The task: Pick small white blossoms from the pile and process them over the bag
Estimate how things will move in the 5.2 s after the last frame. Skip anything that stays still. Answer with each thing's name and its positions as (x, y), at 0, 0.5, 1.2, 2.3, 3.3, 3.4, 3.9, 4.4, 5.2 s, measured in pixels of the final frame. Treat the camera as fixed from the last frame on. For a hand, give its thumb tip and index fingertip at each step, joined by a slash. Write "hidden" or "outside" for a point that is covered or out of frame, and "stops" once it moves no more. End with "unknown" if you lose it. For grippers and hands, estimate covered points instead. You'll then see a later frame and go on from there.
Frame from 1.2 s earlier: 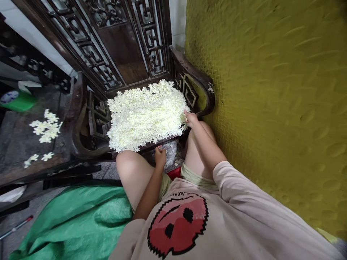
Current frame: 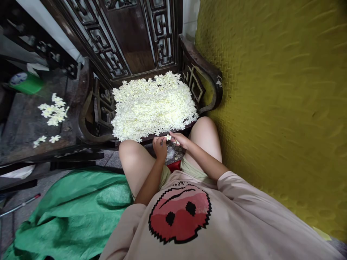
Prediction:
right hand: (168, 132)/(170, 138) (165, 138)/(166, 138) (165, 137)/(166, 138) (166, 135)/(167, 137) (166, 135)/(166, 136) (166, 135)/(167, 137) (166, 136)/(166, 137) (166, 134)/(166, 136) (168, 131)/(169, 132)

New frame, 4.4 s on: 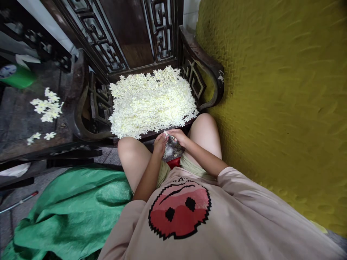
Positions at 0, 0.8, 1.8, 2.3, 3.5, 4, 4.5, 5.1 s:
left hand: (165, 133)/(164, 134) (162, 132)/(162, 134) (164, 132)/(163, 134) (165, 132)/(164, 135) (161, 132)/(160, 135) (165, 132)/(164, 135) (164, 132)/(163, 135) (158, 132)/(161, 135)
right hand: (166, 131)/(166, 133) (168, 128)/(168, 129) (165, 132)/(166, 133) (164, 134)/(166, 134) (191, 95)/(192, 95) (164, 135)/(163, 134) (165, 133)/(167, 133) (185, 99)/(186, 99)

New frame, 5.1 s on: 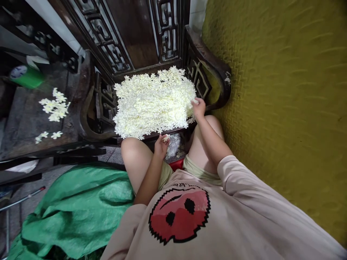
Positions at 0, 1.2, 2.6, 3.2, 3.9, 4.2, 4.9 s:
left hand: (161, 133)/(164, 137) (164, 136)/(166, 136) (167, 134)/(167, 136) (167, 133)/(168, 136) (167, 133)/(168, 137) (169, 134)/(170, 136) (164, 132)/(165, 136)
right hand: (189, 100)/(190, 100) (174, 120)/(177, 119) (166, 134)/(168, 135) (169, 129)/(170, 133) (174, 121)/(174, 120) (168, 136)/(169, 136) (171, 114)/(171, 117)

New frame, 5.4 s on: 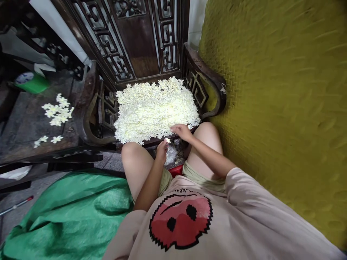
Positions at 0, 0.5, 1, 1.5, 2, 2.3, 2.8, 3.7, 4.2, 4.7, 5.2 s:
right hand: (170, 128)/(169, 128) (168, 139)/(169, 141) (167, 140)/(168, 141) (170, 127)/(170, 129) (171, 126)/(172, 126) (169, 141)/(168, 141) (169, 136)/(169, 138) (166, 141)/(166, 140) (165, 139)/(166, 140) stops

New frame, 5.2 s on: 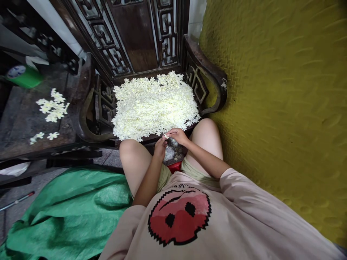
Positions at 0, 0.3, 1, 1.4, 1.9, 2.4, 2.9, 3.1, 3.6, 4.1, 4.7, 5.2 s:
right hand: (165, 135)/(166, 136) (165, 134)/(166, 136) (172, 117)/(173, 120) (172, 114)/(173, 112) (164, 135)/(164, 137) (165, 135)/(166, 137) (174, 104)/(174, 106) (170, 96)/(172, 94) (165, 137)/(166, 138) stops

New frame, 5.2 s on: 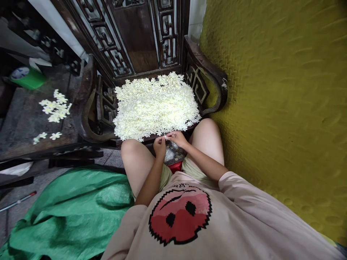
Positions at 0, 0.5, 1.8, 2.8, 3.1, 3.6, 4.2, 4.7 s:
right hand: (165, 137)/(166, 137) (166, 135)/(168, 137) (167, 136)/(167, 137) (172, 131)/(172, 133) (184, 103)/(184, 105) (168, 137)/(170, 138) stops

